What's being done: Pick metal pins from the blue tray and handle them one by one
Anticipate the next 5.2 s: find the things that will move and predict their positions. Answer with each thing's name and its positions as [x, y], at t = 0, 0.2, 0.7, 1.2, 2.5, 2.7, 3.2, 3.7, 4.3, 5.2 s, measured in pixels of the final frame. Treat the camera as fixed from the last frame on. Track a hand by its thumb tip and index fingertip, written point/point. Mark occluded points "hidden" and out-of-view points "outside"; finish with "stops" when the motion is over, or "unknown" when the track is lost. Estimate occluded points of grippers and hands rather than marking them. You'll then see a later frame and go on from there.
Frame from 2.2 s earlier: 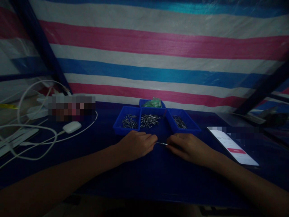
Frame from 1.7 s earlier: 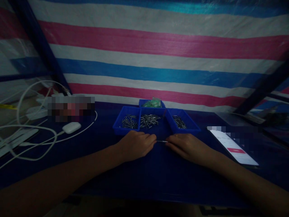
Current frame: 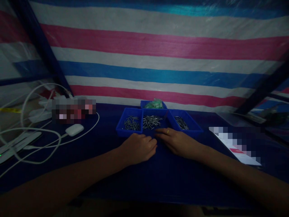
left hand: [155, 146]/[150, 147] [154, 145]/[149, 147] [155, 147]/[150, 147] [158, 150]/[154, 150] [161, 152]/[160, 150] [161, 152]/[161, 151] [159, 150]/[159, 149] [159, 156]/[159, 154] [159, 150]/[156, 149] [157, 146]/[152, 147]
right hand: [164, 142]/[154, 137] [156, 138]/[147, 130] [159, 138]/[158, 140] [169, 146]/[164, 147] [165, 151]/[165, 154] [165, 151]/[165, 155] [165, 150]/[167, 155] [166, 152]/[165, 153] [166, 151]/[166, 153] [167, 147]/[167, 149]

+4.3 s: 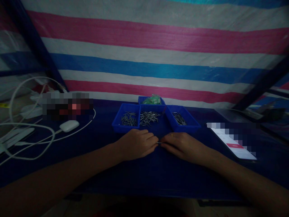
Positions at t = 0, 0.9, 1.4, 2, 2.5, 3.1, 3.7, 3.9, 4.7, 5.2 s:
left hand: [156, 145]/[153, 144] [154, 141]/[149, 142] [154, 141]/[149, 141] [153, 141]/[149, 141] [154, 140]/[149, 141] [154, 140]/[149, 141] [155, 140]/[150, 141] [155, 142]/[152, 141] [157, 152]/[154, 149] [155, 145]/[150, 145]
right hand: [163, 146]/[163, 148] [164, 142]/[164, 144] [165, 142]/[165, 144] [165, 140]/[164, 142] [165, 140]/[163, 140] [165, 140]/[164, 141] [165, 141]/[162, 141] [165, 141]/[162, 142] [164, 149]/[161, 147] [165, 144]/[163, 144]

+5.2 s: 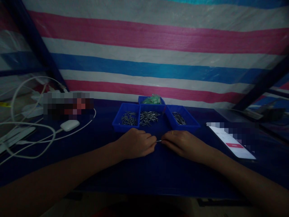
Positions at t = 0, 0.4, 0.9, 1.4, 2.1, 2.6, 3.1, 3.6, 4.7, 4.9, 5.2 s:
left hand: [154, 145]/[149, 144] [154, 142]/[149, 143] [152, 142]/[148, 142] [151, 141]/[148, 142] [151, 142]/[148, 142] [151, 143]/[148, 142] [153, 142]/[149, 142] [156, 144]/[156, 141] [154, 144]/[150, 144] stops

